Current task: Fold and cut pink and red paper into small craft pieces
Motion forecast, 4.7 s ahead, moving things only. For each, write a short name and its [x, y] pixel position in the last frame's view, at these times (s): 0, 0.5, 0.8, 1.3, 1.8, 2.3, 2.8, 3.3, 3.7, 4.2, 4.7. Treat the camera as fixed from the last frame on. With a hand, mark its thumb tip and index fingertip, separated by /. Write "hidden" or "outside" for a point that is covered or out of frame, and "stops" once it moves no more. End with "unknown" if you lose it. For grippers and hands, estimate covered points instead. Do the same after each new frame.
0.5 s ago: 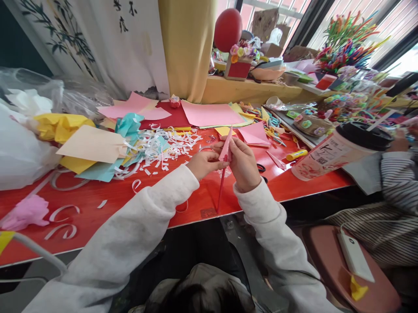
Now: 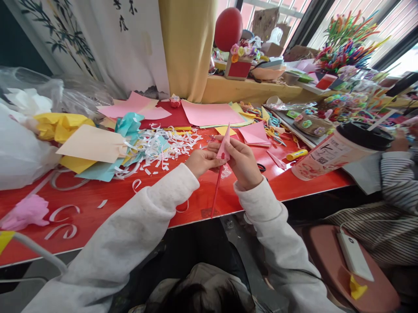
red paper stick with pink tip: [219, 177] [222, 174] [218, 171] [216, 168] [226, 163] [222, 169] [214, 188] [212, 200] [212, 200] [212, 200] [208, 186]
folded pink paper petal: [276, 161] [276, 161] [276, 161] [276, 161] [279, 155] [282, 148] [235, 147] [223, 154] [206, 163] [196, 144] [186, 141]
left hand: [229, 162]/[224, 164] [226, 155]/[223, 159] [223, 152]/[221, 153] [210, 148]/[209, 146] [208, 148]/[207, 148] [212, 153]/[210, 153] [205, 170]/[202, 173] [199, 173]/[193, 176] [201, 141]/[198, 142] [176, 116]/[175, 120] [171, 111]/[171, 118]
right hand: [229, 139]/[217, 137] [224, 145]/[216, 142] [234, 145]/[242, 125] unknown

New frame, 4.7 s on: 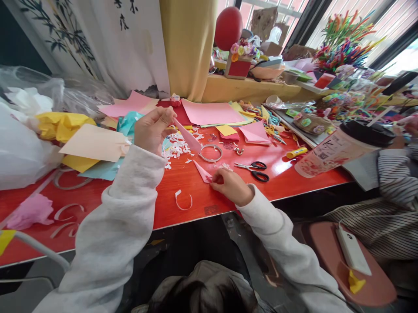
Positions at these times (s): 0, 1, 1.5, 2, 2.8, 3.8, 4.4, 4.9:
red paper stick with pink tip: [212, 183] [219, 188] stops
folded pink paper petal: [190, 139] [205, 163] [205, 166] stops
left hand: [175, 108]/[175, 116] [196, 140]/[194, 143] [199, 147]/[196, 148] [201, 148]/[196, 148] [201, 149]/[197, 149] [201, 149]/[198, 150] [200, 138]/[197, 149] [203, 147]/[199, 150]
right hand: [211, 184]/[213, 181] [211, 173]/[209, 168] [212, 174]/[205, 168] [213, 175]/[204, 167] [214, 174]/[206, 168] [211, 173]/[207, 169] stops

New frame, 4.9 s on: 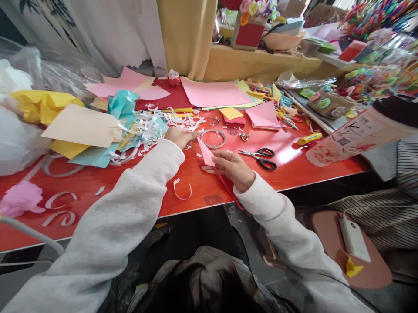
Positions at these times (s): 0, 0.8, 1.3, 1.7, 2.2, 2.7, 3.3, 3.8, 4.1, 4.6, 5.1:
folded pink paper petal: [206, 153] [211, 151] [210, 146] [211, 146] [211, 145] [212, 145] [210, 151] [214, 153] [215, 153] [212, 154] [210, 144]
left hand: [204, 131]/[199, 135] [214, 131]/[207, 144] [217, 147]/[208, 148] [218, 150]/[211, 152] [216, 149]/[210, 151] [217, 157]/[211, 159] [219, 145]/[210, 149] [222, 136]/[210, 144] [220, 132]/[211, 142] [213, 131]/[206, 137] [219, 141]/[210, 146]
right hand: [213, 159]/[209, 155] [212, 156]/[210, 152] [215, 151]/[212, 152] [215, 151]/[213, 152] [215, 149]/[215, 155] [216, 150]/[218, 157] [213, 153]/[213, 157] [220, 147]/[208, 158] [213, 157]/[206, 159] [213, 157]/[208, 160] [217, 150]/[216, 157]

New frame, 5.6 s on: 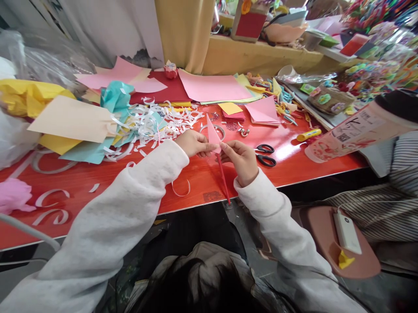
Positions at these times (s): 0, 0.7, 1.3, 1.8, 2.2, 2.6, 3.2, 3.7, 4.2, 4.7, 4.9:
red paper stick with pink tip: [221, 168] [221, 169] [215, 160] [218, 161] [211, 159] [210, 154] [222, 130] [241, 112] [194, 86] [189, 104] [195, 106]
folded pink paper petal: [214, 136] [208, 133] [203, 131] [204, 129] [196, 131] [198, 125] [212, 94] [247, 71] [194, 35] [181, 63] [192, 72]
left hand: [219, 148]/[211, 153] [222, 147]/[214, 147] [214, 126]/[208, 134] [209, 116]/[205, 123] [200, 113]/[197, 120] [211, 122]/[205, 131] [203, 114]/[201, 124] [192, 190]/[184, 193] [203, 104]/[200, 112] [202, 117]/[194, 126] [206, 122]/[197, 131]
right hand: [221, 143]/[221, 149] [211, 154]/[215, 157] [209, 157]/[212, 161] [218, 154]/[209, 163] [211, 162]/[204, 166] [212, 160]/[205, 161] [223, 144]/[223, 149] [236, 130]/[229, 134] [189, 115]/[192, 122] [201, 111]/[195, 116] [197, 118]/[193, 119]

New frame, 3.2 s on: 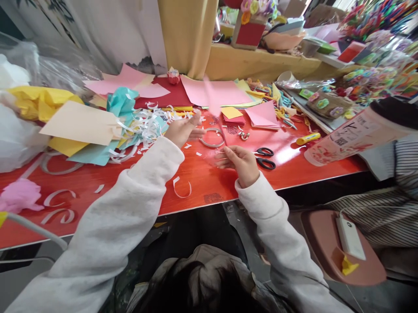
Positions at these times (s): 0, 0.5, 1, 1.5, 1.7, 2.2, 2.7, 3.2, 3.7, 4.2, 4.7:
red paper stick with pink tip: [223, 134] [240, 117] [196, 92] [191, 109] [197, 111] [202, 112] [202, 116] [223, 106] [211, 113] stops
folded pink paper petal: [213, 100] [246, 79] [197, 47] [184, 71] [195, 80] [205, 83] [202, 83] [236, 84] [224, 80] [227, 75] [219, 69]
left hand: [204, 119]/[202, 128] [193, 191]/[186, 194] [204, 109]/[202, 116] [204, 121]/[196, 130] [207, 126]/[198, 134] [211, 134]/[206, 141] [210, 138]/[205, 143] [212, 141]/[211, 123] [206, 128]/[207, 132] [207, 127]/[205, 132] [208, 120]/[203, 130]
right hand: [224, 147]/[223, 152] [236, 134]/[230, 137] [191, 120]/[194, 126] [203, 116]/[197, 120] [199, 122]/[195, 123] [199, 126]/[199, 136] [199, 128]/[203, 141] [213, 111]/[213, 125] [203, 122]/[210, 132] [205, 122]/[208, 133] [209, 124]/[206, 133]

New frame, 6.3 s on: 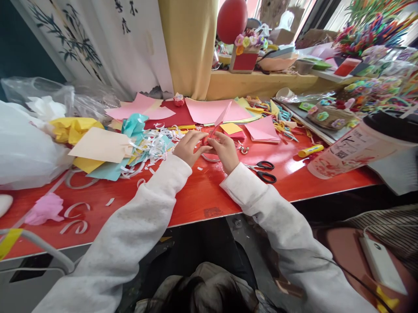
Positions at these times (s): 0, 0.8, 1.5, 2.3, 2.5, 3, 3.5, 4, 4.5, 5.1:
red paper stick with pink tip: [213, 131] [208, 131] [205, 131] [206, 133] [207, 132] [209, 134] [207, 136] [217, 130] [207, 130] [198, 115]
folded pink paper petal: [221, 115] [211, 104] [203, 105] [206, 110] [208, 112] [215, 116] [212, 117] [230, 104] [201, 108] [203, 100]
left hand: [207, 143]/[208, 136] [201, 144]/[204, 140] [203, 145]/[205, 141] [205, 142]/[202, 136] [207, 145]/[205, 136] [204, 145]/[208, 140] [202, 147]/[208, 143] [204, 140]/[202, 136] [210, 142]/[205, 144] [179, 116]/[180, 116]
right hand: [207, 139]/[207, 136] [207, 142]/[201, 142] [205, 144]/[202, 147] [205, 143]/[202, 147] [205, 142]/[202, 143] [204, 145]/[205, 147] [206, 148]/[210, 150] [208, 138]/[208, 138] [207, 139]/[206, 127] [206, 158]/[208, 152]

